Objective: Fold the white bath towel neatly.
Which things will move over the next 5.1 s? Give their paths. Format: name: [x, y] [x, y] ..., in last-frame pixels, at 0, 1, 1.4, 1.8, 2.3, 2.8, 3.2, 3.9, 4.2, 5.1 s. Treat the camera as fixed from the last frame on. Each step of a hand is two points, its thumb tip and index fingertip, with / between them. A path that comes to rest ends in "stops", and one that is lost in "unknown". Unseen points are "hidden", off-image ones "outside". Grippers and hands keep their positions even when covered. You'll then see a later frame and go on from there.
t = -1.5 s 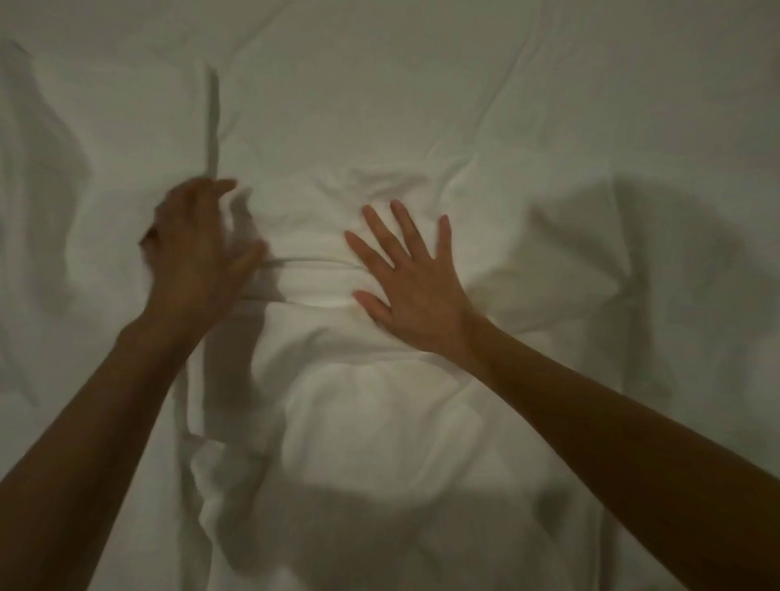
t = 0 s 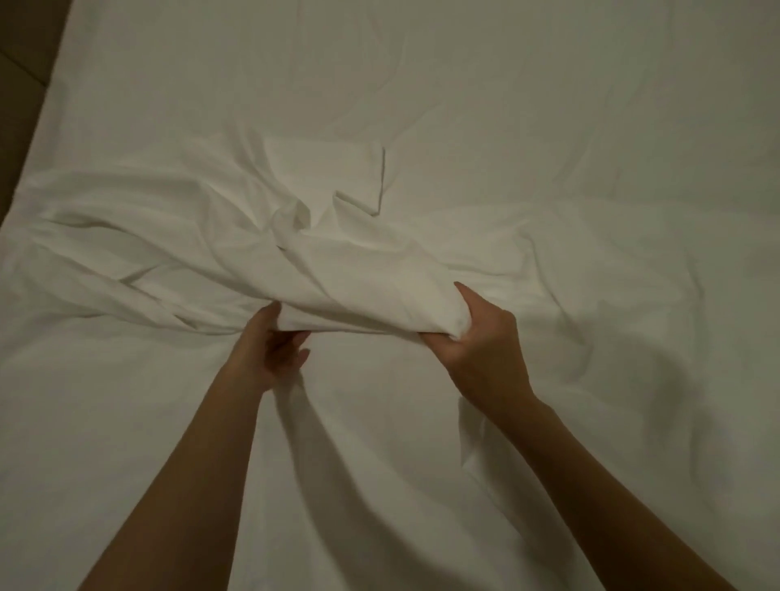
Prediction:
large white bath towel: [451, 366] [459, 356] [482, 349] [505, 342] [497, 375] [477, 353] [476, 351] [512, 371] [538, 400] [595, 413]
left hand: [289, 301]/[295, 317] [350, 289]/[368, 291] unknown
right hand: [422, 320]/[439, 317] [400, 321]/[425, 335] unknown

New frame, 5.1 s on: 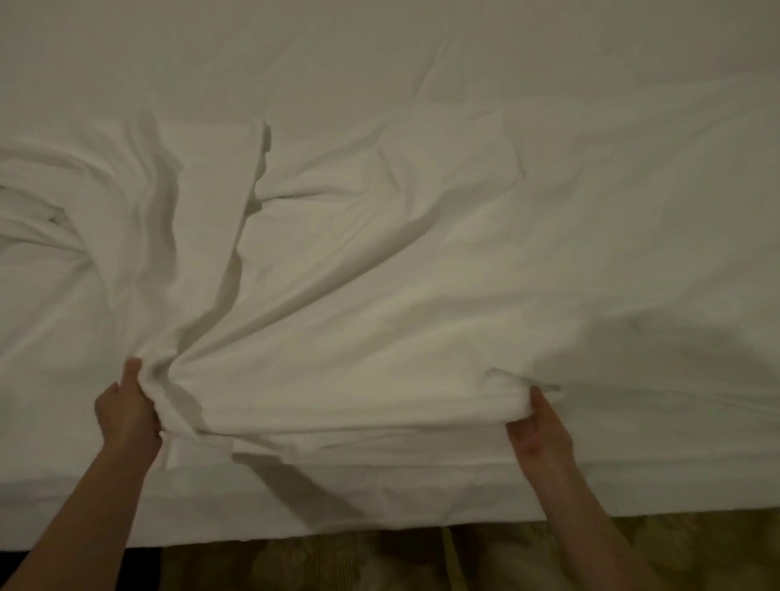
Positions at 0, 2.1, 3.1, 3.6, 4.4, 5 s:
large white bath towel: [427, 280] [496, 297] [296, 312] [265, 313] [270, 294] [157, 307]
left hand: [141, 354]/[149, 373] [286, 460]/[289, 465] [145, 377]/[145, 383] [129, 362]/[109, 350] [154, 244]/[154, 237] outside

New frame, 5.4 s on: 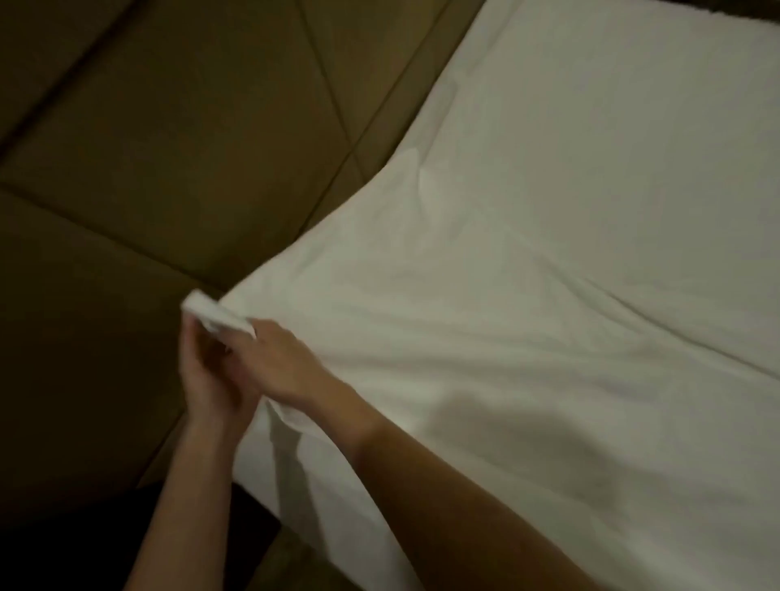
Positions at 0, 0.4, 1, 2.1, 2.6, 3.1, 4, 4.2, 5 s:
large white bath towel: [524, 414] [470, 401] [452, 398] [495, 321] [538, 396] [619, 416] [637, 428] [637, 428] [645, 415]
left hand: [201, 306]/[248, 305] [260, 414]/[246, 409] [330, 307]/[310, 302] [387, 139]/[376, 137] [480, 208]/[473, 176] [649, 249]/[631, 239] [664, 352]/[664, 313] [625, 388]/[625, 349] outside/[526, 577]
right hand: [216, 323]/[217, 337] [288, 410]/[296, 391] [441, 224]/[452, 210] [566, 202]/[572, 208] [702, 285]/[720, 277] [768, 294]/[779, 298] [728, 355]/[747, 321] [678, 442]/[687, 402] outside

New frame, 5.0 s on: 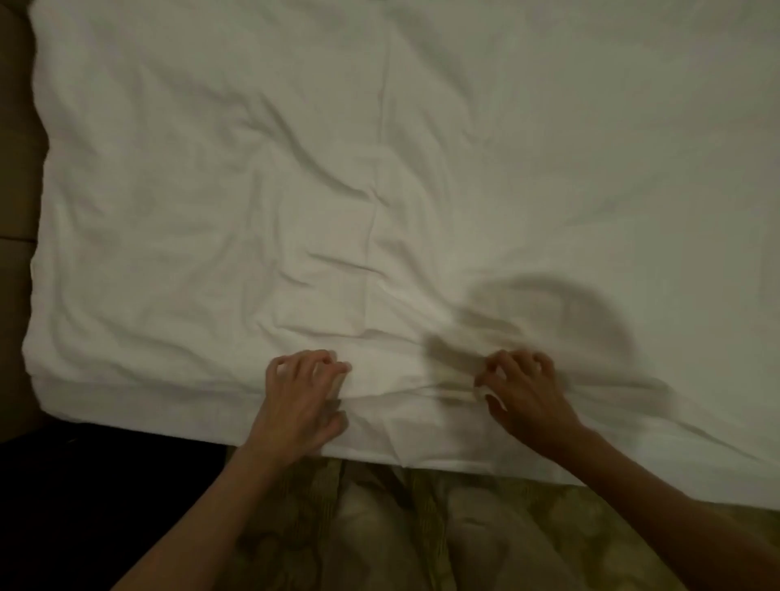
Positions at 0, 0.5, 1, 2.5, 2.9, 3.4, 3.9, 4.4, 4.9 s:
large white bath towel: [439, 195] [488, 216] [480, 226] [318, 203] [453, 228] [453, 228] [453, 228] [453, 228] outside
left hand: [346, 416]/[346, 365] [340, 423]/[349, 408] [335, 405]/[341, 404] [31, 347]/[6, 300] [273, 318]/[257, 264] [383, 354]/[353, 294] [558, 470]/[560, 404] [613, 454]/[605, 455] [662, 419]/[634, 405]
right hand: [493, 408]/[480, 381] [537, 429]/[534, 423] [510, 419]/[509, 416] [161, 318]/[148, 276] [268, 312]/[278, 265] [489, 325]/[497, 282] [612, 418]/[623, 371] outside/[744, 467] outside

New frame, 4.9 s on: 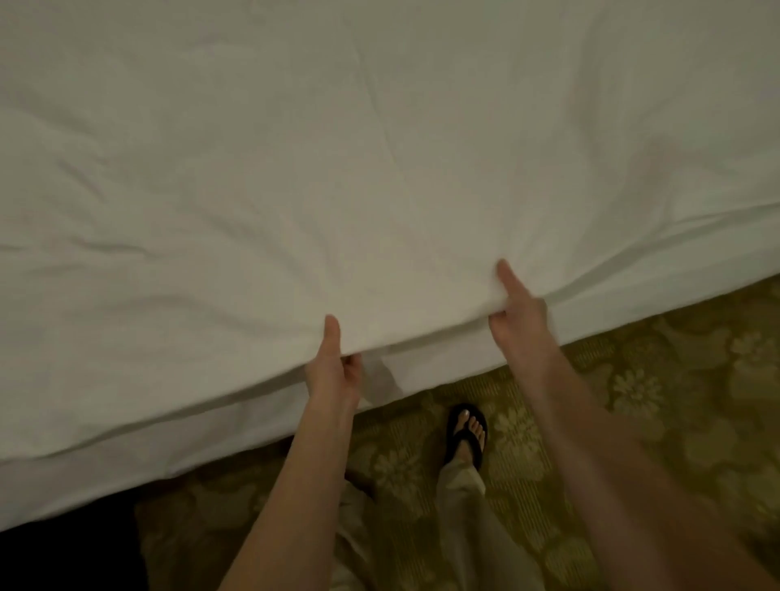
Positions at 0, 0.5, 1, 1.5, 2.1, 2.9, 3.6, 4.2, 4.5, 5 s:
large white bath towel: [390, 171] [422, 153] [514, 149] [507, 143] [540, 125] [387, 183] outside [13, 297] [481, 171] [481, 171]
left hand: [337, 316]/[336, 317] [370, 318]/[370, 323] [582, 244]/[565, 249] [591, 272]/[575, 278] [603, 268]/[605, 268] [280, 335]/[302, 335] outside outside outside unknown
right hand: [489, 260]/[488, 267] [512, 271]/[508, 278] [708, 184]/[702, 192] [757, 208]/[773, 222] [734, 201]/[729, 210] [371, 319]/[382, 321] outside/[26, 418] outside outside unknown

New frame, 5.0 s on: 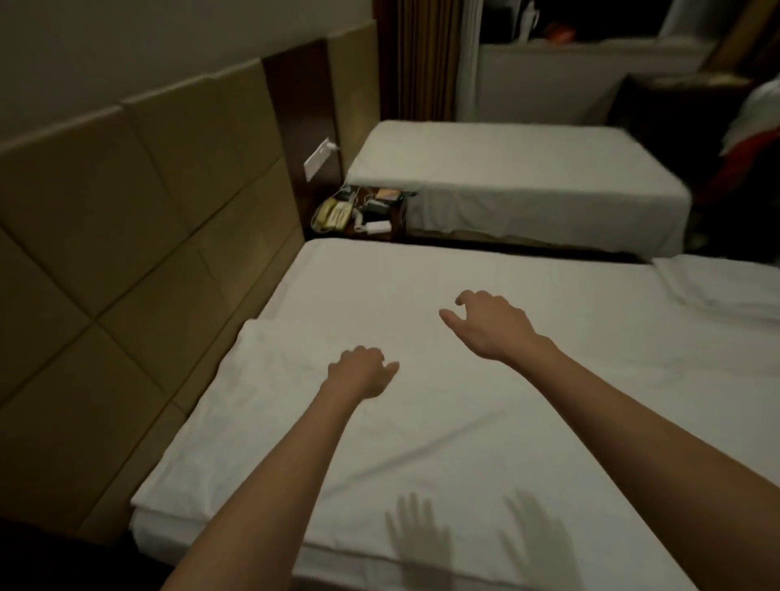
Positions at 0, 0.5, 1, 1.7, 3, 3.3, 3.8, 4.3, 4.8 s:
large white bath towel: [451, 457] [451, 457] [451, 457] [451, 457] [451, 457] [451, 457] [451, 457] outside outside
left hand: [396, 361]/[377, 357] [657, 271]/[618, 260] outside/[770, 359] outside outside outside outside outside outside
right hand: [442, 308]/[459, 298] [683, 347]/[695, 335] outside outside outside outside outside outside outside

